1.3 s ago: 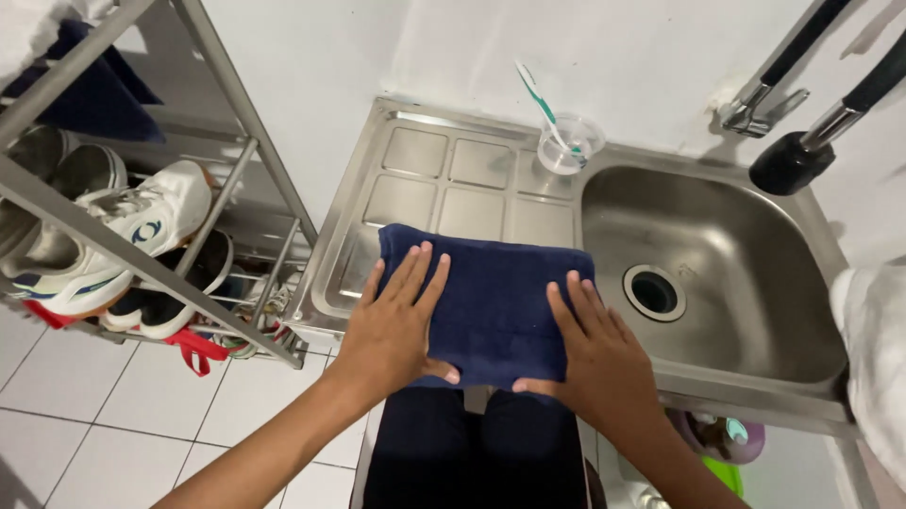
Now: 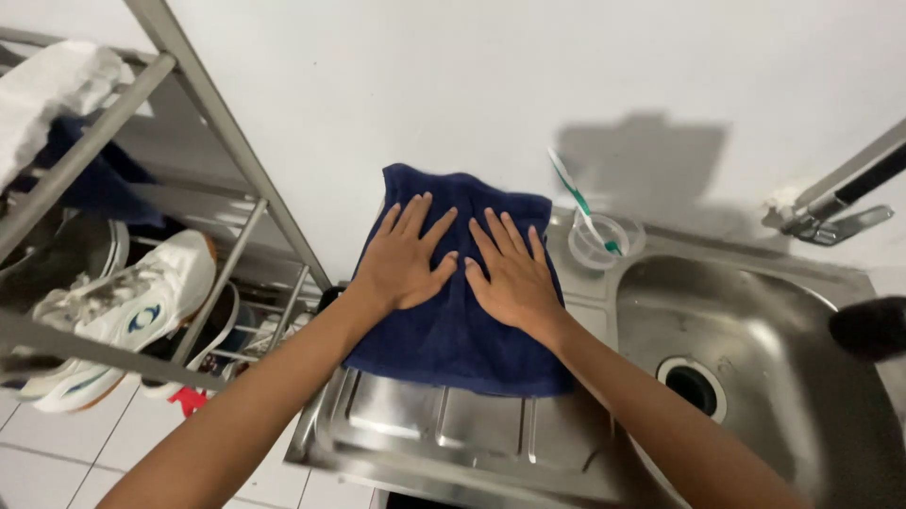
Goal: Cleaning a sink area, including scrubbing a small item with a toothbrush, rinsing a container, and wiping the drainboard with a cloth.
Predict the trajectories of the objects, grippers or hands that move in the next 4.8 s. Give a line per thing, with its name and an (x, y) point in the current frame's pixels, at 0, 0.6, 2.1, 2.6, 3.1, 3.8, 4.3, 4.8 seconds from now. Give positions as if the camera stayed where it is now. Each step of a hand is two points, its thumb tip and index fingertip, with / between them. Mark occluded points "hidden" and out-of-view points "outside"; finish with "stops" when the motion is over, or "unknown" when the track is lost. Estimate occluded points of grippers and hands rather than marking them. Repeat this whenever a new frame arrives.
navy blue cloth: (459, 286) (441, 348) (622, 477) (523, 450) (518, 456) (513, 463) (533, 423) (256, 290)
left hand: (458, 259)/(453, 214) (427, 342)/(432, 283) outside/(642, 492) (359, 495)/(365, 446) (348, 480)/(337, 446) (451, 401)/(424, 371) (298, 452)/(262, 454) outside
right hand: (468, 260)/(474, 224) (445, 347)/(449, 294) outside/(679, 490) outside/(558, 471) outside/(546, 471) (602, 454)/(621, 416) (728, 320)/(751, 321) (408, 131)/(418, 138)

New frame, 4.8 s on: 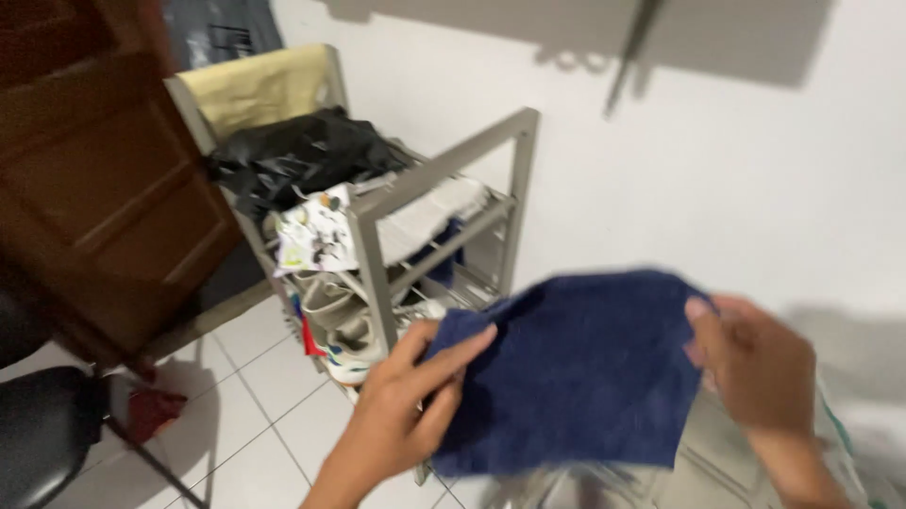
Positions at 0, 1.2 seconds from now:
navy blue cloth: (569, 370) (434, 192)
left hand: (452, 373)/(491, 331) (385, 187)/(392, 160)
right hand: (698, 307)/(698, 312) (501, 135)/(502, 126)

